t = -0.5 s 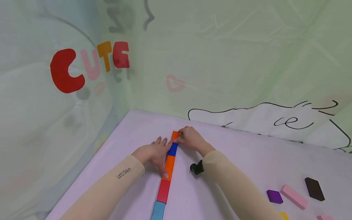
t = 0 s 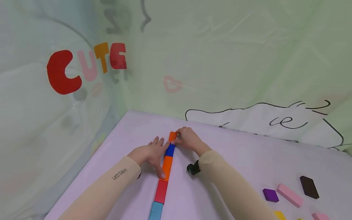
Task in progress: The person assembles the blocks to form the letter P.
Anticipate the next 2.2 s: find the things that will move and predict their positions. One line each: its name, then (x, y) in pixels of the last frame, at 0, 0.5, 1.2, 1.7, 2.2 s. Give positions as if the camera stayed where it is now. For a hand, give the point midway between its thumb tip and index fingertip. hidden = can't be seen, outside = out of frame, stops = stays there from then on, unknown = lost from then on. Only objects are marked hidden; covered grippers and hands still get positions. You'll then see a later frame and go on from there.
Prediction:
left hand: (176, 158) (178, 145) stops
right hand: (182, 138) (182, 139) (182, 138) (183, 139) (220, 146)

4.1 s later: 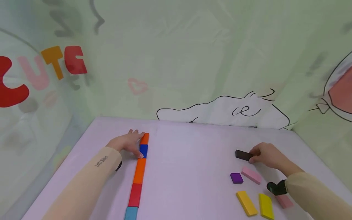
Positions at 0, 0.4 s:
dark brown block: (244, 155) (215, 150)
right hand: (258, 157) (228, 151)

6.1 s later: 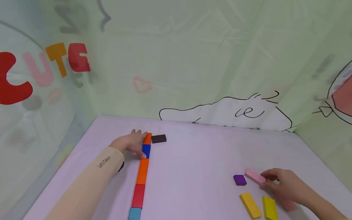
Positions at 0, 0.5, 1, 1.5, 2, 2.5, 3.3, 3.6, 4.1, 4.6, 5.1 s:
pink block: (255, 177) (253, 174) (242, 165) (225, 158) (209, 152) (195, 147) (179, 142) (176, 141) (175, 139) stops
right hand: (266, 181) (265, 179) (255, 168) (238, 160) (222, 154) (208, 148) (192, 142) (190, 141) (188, 140) stops

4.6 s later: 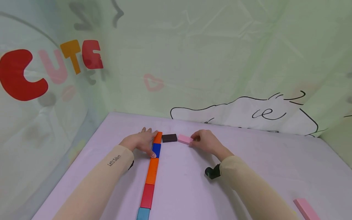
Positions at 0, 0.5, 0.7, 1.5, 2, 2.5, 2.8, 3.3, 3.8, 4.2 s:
right hand: (199, 141) (198, 141) (198, 141) (199, 141) (199, 141) (199, 141) (199, 141) (199, 141) (207, 143) (235, 156)

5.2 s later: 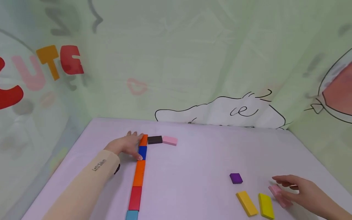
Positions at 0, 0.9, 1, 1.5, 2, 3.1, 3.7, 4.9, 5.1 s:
pink block: (280, 196) (273, 185) (267, 180) (239, 162) (210, 153) (184, 147) (182, 147) stops
right hand: (279, 186) (280, 185) (275, 180) (247, 162) (218, 153) (192, 147) stops

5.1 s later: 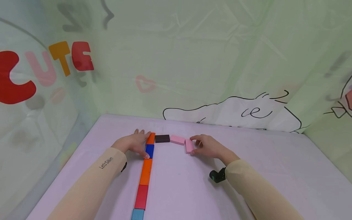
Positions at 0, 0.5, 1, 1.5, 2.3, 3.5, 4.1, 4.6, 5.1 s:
small purple block: (246, 182) (246, 182) (246, 182) (245, 183) (227, 173) (179, 160) (164, 160) (158, 160) (157, 160)
right hand: (198, 146) (205, 147) (239, 165) (256, 181) (238, 174) (190, 161) (174, 160) (169, 160) (168, 160)

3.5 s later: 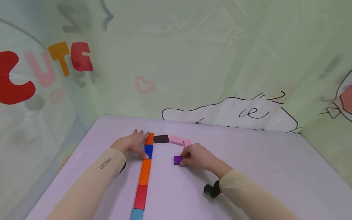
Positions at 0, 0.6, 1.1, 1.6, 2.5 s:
small purple block: (178, 160) (162, 160) (157, 160) stops
right hand: (189, 161) (173, 160) (168, 160) stops

